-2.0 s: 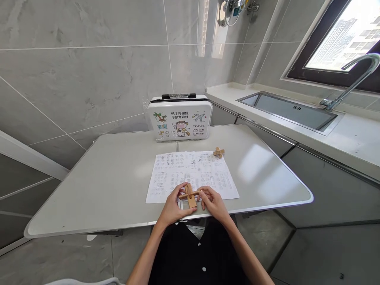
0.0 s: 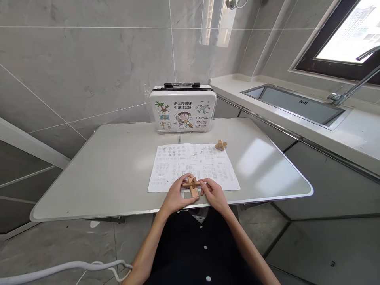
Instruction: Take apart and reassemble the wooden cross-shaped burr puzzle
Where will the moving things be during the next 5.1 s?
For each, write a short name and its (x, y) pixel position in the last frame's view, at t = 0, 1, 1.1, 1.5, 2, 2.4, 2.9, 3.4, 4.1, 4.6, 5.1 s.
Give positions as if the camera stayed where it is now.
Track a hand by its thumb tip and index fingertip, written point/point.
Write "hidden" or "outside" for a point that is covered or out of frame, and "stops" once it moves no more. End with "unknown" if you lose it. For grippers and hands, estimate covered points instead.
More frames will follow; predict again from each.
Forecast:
left hand: (197, 198)/(192, 175) (195, 194)/(193, 175) (196, 195)/(195, 177) (200, 206)/(190, 172) (199, 201)/(190, 172) (198, 200)/(190, 173) (198, 200)/(191, 174) (199, 201)/(192, 175) (198, 201)/(192, 176) (198, 201)/(192, 179) (196, 197)/(189, 176)
right hand: (201, 183)/(198, 184) (199, 189)/(199, 186) (199, 188)/(198, 187) (199, 187)/(197, 186) (200, 187)/(197, 186) (200, 186)/(196, 186) (200, 186)/(197, 185) (202, 183)/(201, 188) (202, 183)/(203, 190) (203, 183)/(204, 191) (202, 184)/(201, 187)

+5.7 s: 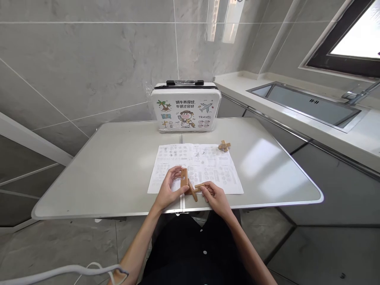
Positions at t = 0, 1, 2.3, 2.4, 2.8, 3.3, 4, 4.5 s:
notched wooden plank: (184, 179) (163, 158) stops
wooden plank with closed slot: (193, 191) (197, 190) (201, 186) (199, 185) (201, 183) (197, 184) (193, 186) (190, 187)
notched wooden plank: (198, 189) (200, 188) (207, 182) (207, 182) (209, 181) (206, 181) (202, 183) (200, 184)
left hand: (188, 186)/(182, 167) (179, 169)/(178, 162) (199, 183)/(199, 175) (198, 181)/(198, 175) (201, 180)/(200, 171) (196, 183)/(195, 172) (192, 182)/(191, 174) (189, 184)/(187, 175)
right hand: (202, 187)/(199, 190) (207, 183)/(204, 189) (217, 177)/(212, 183) (217, 177)/(211, 183) (220, 176)/(213, 181) (217, 177)/(211, 183) (213, 178)/(208, 183) (212, 178)/(208, 185)

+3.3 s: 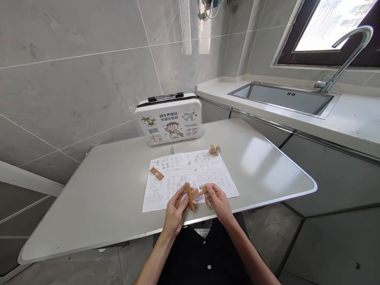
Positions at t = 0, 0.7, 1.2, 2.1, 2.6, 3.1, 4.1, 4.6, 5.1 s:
wooden plank with closed slot: (190, 196) (186, 199) (183, 201) (179, 203) (182, 200) (185, 199) (182, 197) (166, 194) (153, 185)
notched wooden plank: (199, 192) (196, 194) (194, 195) (197, 190) (194, 187) (189, 188) (184, 188) (166, 186) (156, 179)
left hand: (188, 196)/(187, 184) (184, 196)/(183, 186) (182, 198)/(180, 189) (178, 199)/(179, 191) (183, 202)/(184, 200) (184, 198)/(187, 198) (186, 198)/(182, 187) (170, 194)/(164, 186) (156, 186)/(150, 171)
right hand: (208, 185)/(205, 192) (205, 187)/(202, 193) (203, 188)/(202, 195) (208, 185)/(204, 190) (199, 190)/(200, 192) (196, 188)/(196, 191) (197, 190)/(196, 190) (196, 192)/(195, 194) (195, 193)/(194, 195)

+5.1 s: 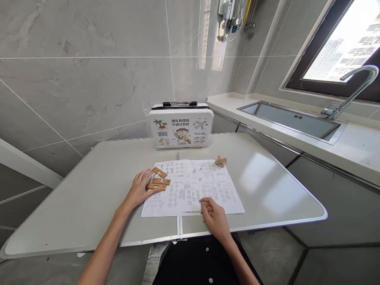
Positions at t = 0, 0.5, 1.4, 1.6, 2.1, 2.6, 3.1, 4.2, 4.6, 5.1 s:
wooden plank with closed slot: (157, 187) (160, 179) stops
notched wooden plank: (161, 181) (164, 174) stops
small wooden burr puzzle: (221, 161) (221, 161) (221, 161) (221, 161) (214, 162) (188, 167) (188, 167) (189, 168) (188, 168) (187, 166)
left hand: (159, 189)/(156, 172) (164, 180)/(159, 167) (164, 176)/(162, 165) (178, 176)/(179, 168) (195, 173)/(196, 170) (186, 165)/(189, 172) (190, 169)/(186, 162) (192, 171)/(188, 163) (188, 167)/(186, 163) (186, 166)/(186, 162)
right hand: (202, 202)/(199, 204) (201, 202)/(198, 203) (209, 189)/(207, 190) (217, 172)/(218, 169) (213, 160)/(213, 161) (192, 167)/(190, 174) (191, 169)/(188, 174) (190, 171)/(189, 169) (190, 174)/(190, 166) (194, 168)/(194, 164)

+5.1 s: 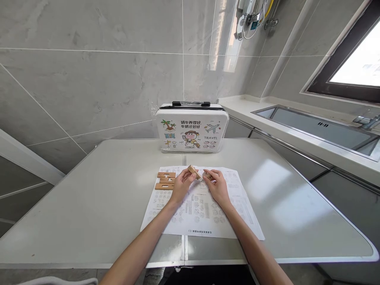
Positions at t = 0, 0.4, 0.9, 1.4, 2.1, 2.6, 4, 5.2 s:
small wooden burr puzzle: (195, 173) (197, 174) (200, 174) (203, 175) (204, 179) (200, 181) (198, 184) (174, 165)
left hand: (195, 174)/(196, 169) (198, 176)/(196, 168) (201, 178)/(196, 169) (202, 182)/(195, 172) (202, 187)/(199, 176) (204, 188)/(200, 176) (205, 189)/(200, 174) (179, 166)/(174, 159)
right hand: (204, 176)/(204, 171) (204, 178)/(204, 175) (202, 178)/(201, 176) (211, 172)/(212, 175) (208, 179)/(208, 177) (203, 179)/(202, 179) (204, 178)/(202, 181) (203, 180)/(200, 183)

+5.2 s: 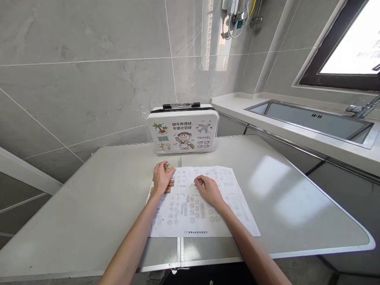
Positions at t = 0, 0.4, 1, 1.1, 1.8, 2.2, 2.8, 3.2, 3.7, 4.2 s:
notched wooden plank: (161, 179) (161, 179) (161, 179) (161, 179) (161, 179) (161, 179) (161, 179) (162, 181) (174, 190) (176, 192)
wooden plank with closed slot: (167, 190) (167, 190) (167, 190) (167, 190) (167, 190) (167, 190) (167, 190) (161, 197) (168, 210) (169, 213)
notched wooden plank: (171, 183) (171, 183) (171, 183) (171, 183) (171, 183) (171, 183) (171, 183) (166, 187) (178, 197) (174, 202)
left hand: (174, 169)/(168, 162) (168, 168)/(164, 165) (163, 174)/(161, 172) (161, 173)/(161, 172) (161, 173)/(160, 173) (155, 169)/(156, 169) (155, 172)/(155, 172) (156, 173)/(157, 173) (174, 182)/(175, 183) (177, 184)/(177, 186)
right hand: (197, 181)/(195, 184) (197, 182)/(195, 184) (197, 182)/(195, 185) (197, 182)/(195, 185) (196, 182)/(195, 186) (196, 182)/(195, 185) (196, 182)/(195, 185) (195, 182)/(194, 186) (188, 189)/(186, 190) (174, 223)/(176, 208)

